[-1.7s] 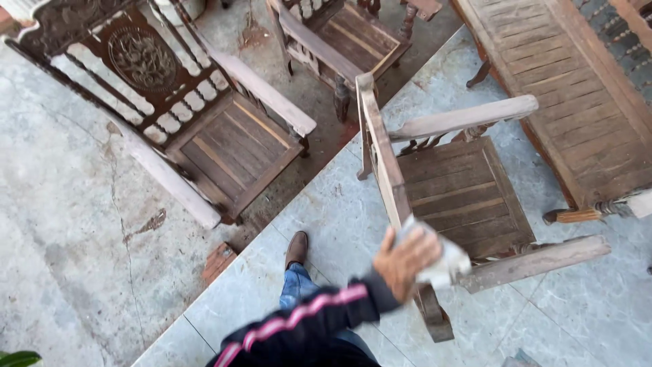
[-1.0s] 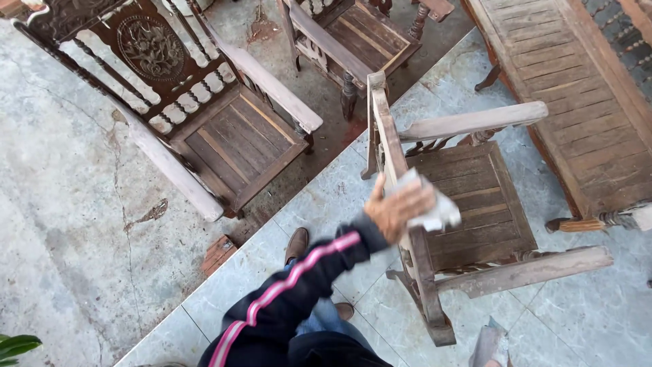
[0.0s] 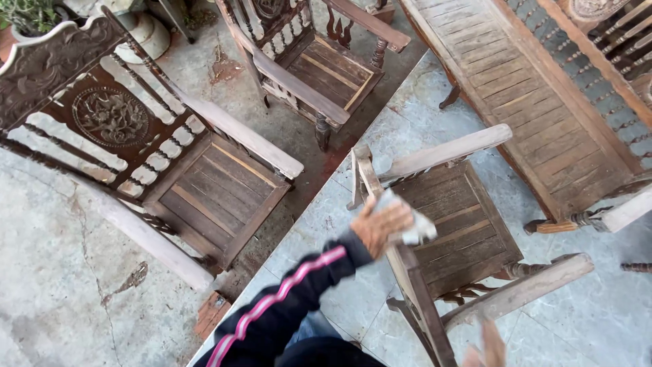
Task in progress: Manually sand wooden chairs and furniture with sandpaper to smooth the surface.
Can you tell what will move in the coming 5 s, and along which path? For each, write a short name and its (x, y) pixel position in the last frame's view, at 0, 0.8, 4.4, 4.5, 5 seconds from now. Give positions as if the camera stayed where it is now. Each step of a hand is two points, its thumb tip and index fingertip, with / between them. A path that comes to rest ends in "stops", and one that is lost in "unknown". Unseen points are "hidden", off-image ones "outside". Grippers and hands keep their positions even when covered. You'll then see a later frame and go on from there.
folded grey-blue sandpaper sheet: (406, 219) (419, 207) outside outside outside
pale blue-white sandpaper sheet: (483, 324) (456, 289) hidden outside outside
left hand: (399, 236)/(412, 219) (411, 226)/(426, 203) outside outside outside
right hand: (481, 351)/(490, 334) (433, 302)/(437, 275) unknown

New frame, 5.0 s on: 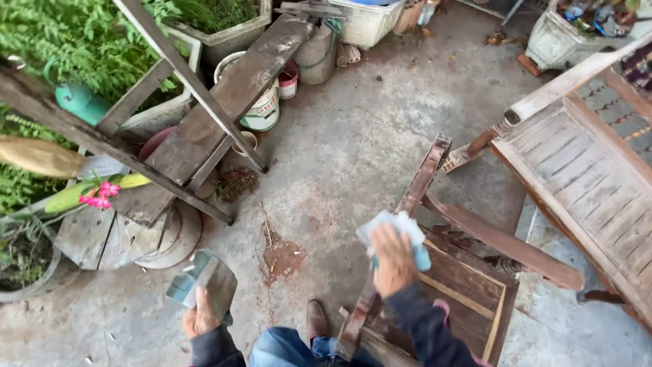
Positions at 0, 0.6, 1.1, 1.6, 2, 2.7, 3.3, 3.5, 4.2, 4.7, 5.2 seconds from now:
folded grey-blue sandpaper sheet: (204, 284) (246, 151) (243, 127) (317, 85) (377, 105) (369, 199) (366, 201) (366, 199) (373, 203) stops
pale blue-white sandpaper sheet: (394, 238) (390, 208) (384, 188) (385, 162) (388, 157) (295, 289) (286, 295) (324, 239) (323, 235) (345, 236) (314, 249)
left hand: (202, 290)/(209, 279) (239, 156)/(249, 155) (237, 131)/(246, 132) (308, 91)/(317, 92) (368, 106)/(378, 109) (364, 187)/(376, 196) (362, 192)/(362, 191) (364, 192)/(365, 191) (367, 195)/(362, 185) (369, 196)/(366, 189) (370, 194)/(368, 189)
right hand: (376, 257)/(372, 230) (366, 220)/(377, 193) (369, 198)/(385, 181) (365, 174)/(384, 152) (362, 148)/(387, 139) (298, 269)/(310, 280) (291, 267)/(304, 280) (312, 228)/(329, 238) (309, 216)/(331, 224) (328, 217)/(348, 226) (302, 225)/(324, 236)

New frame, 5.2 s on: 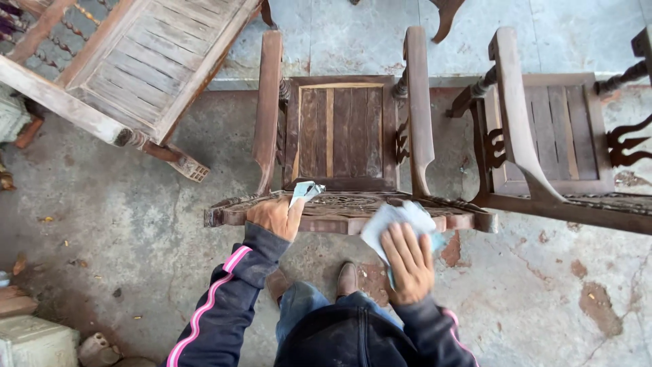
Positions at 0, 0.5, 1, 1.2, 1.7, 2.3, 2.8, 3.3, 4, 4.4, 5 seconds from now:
folded grey-blue sandpaper sheet: (305, 193) (304, 189) (304, 192) (303, 193) (301, 192) (303, 194) (302, 194) (325, 212) (362, 226) (312, 212) (280, 211)
pale blue-white sandpaper sheet: (400, 230) (414, 223) (435, 194) (431, 224) (431, 220) (435, 222) (455, 220) (455, 210) stops
left hand: (301, 201)/(293, 207) (298, 201)/(294, 207) (299, 202)/(295, 207) (297, 200)/(292, 210) (296, 199)/(292, 208) (297, 200)/(292, 208) (297, 199)/(292, 206) (332, 228)/(329, 208) (362, 243)/(356, 214) (329, 230)/(313, 207) (281, 227)/(270, 206)
right hand: (378, 259)/(381, 227) (406, 246)/(404, 224) (433, 213)/(434, 196) (434, 240)/(433, 221) (422, 241)/(413, 223) (410, 242)/(408, 223) (441, 235)/(445, 218) (440, 220)/(441, 203) (438, 220)/(439, 203) (441, 217)/(443, 201) (447, 221)/(446, 204)

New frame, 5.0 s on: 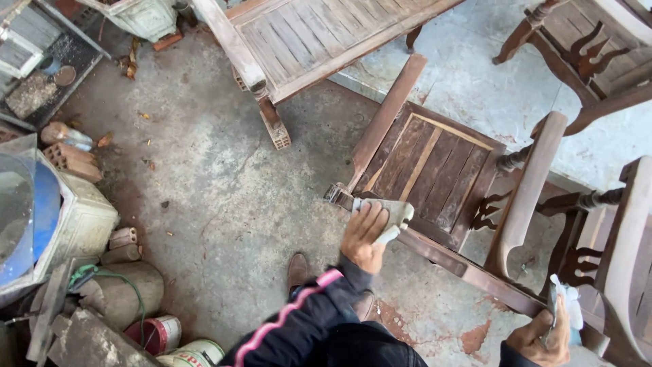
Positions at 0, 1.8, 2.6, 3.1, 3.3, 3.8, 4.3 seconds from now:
folded grey-blue sandpaper sheet: (387, 217) (275, 181) (362, 190) (340, 194) (347, 189) (339, 209) (347, 204)
pale blue-white sandpaper sheet: (564, 307) hidden (389, 197) (379, 197) (382, 197) (383, 201) (385, 208)
left hand: (381, 231)/(379, 208) (280, 197)/(282, 181) (348, 206)/(357, 187) (334, 209)/(342, 189) (336, 208)/(347, 187) (329, 221)/(341, 200) (332, 219)/(346, 200)

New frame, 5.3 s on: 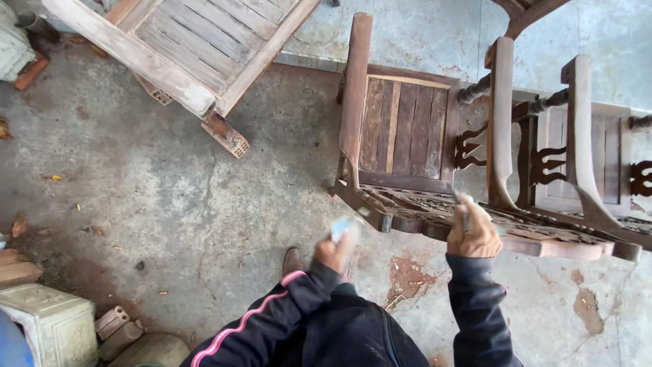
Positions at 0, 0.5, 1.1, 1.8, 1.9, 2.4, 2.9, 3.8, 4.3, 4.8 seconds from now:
folded grey-blue sandpaper sheet: (344, 230) (358, 215) (359, 200) (383, 234) (380, 233) (372, 225) (324, 219) (305, 211) (283, 220) (302, 221)
pale blue-white sandpaper sheet: (467, 211) (397, 211) (397, 200) (426, 263) (423, 266) (423, 256) (382, 234) (394, 238) (385, 225) (386, 220)
left hand: (349, 237)/(351, 227) (366, 226)/(377, 232) (371, 226)/(373, 218) (385, 248)/(388, 263) (380, 246)/(388, 263) (370, 239)/(376, 235) (324, 220)/(328, 219) (304, 210)/(307, 208) (282, 221)/(287, 217) (299, 221)/(305, 221)
right hand: (460, 207)/(462, 198) (378, 236)/(385, 213) (383, 224)/(387, 199) (447, 250)/(438, 259) (443, 253)/(437, 262) (423, 260)/(430, 241) (381, 239)/(383, 214) (375, 243)/(382, 217) (373, 237)/(378, 213) (373, 237)/(378, 215)

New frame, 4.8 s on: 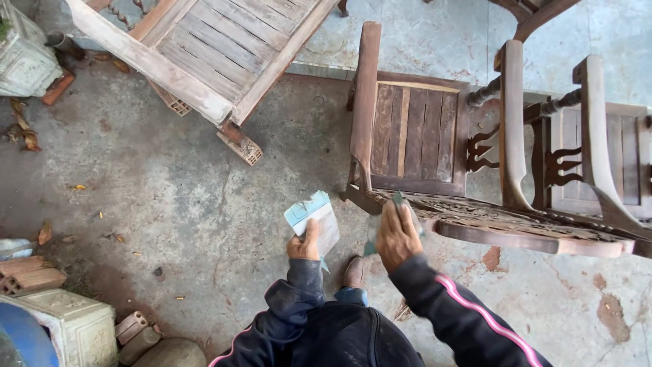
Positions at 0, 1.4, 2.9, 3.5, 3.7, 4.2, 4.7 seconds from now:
folded grey-blue sandpaper sheet: (313, 222) (394, 215) (405, 236) (405, 234) (397, 206) (394, 228) (399, 216)
pale blue-white sandpaper sheet: (395, 220) (426, 227) (499, 230) (497, 227) stops
left hand: (310, 223)/(315, 223) (397, 227)/(398, 203) (393, 247)/(405, 222) (396, 239)/(398, 218) (391, 229)/(389, 207) (392, 236)/(402, 213) (393, 235)/(400, 210)
right hand: (384, 237)/(387, 215) (423, 227)/(420, 212) (491, 247)/(499, 217) (487, 248)/(496, 215) stops

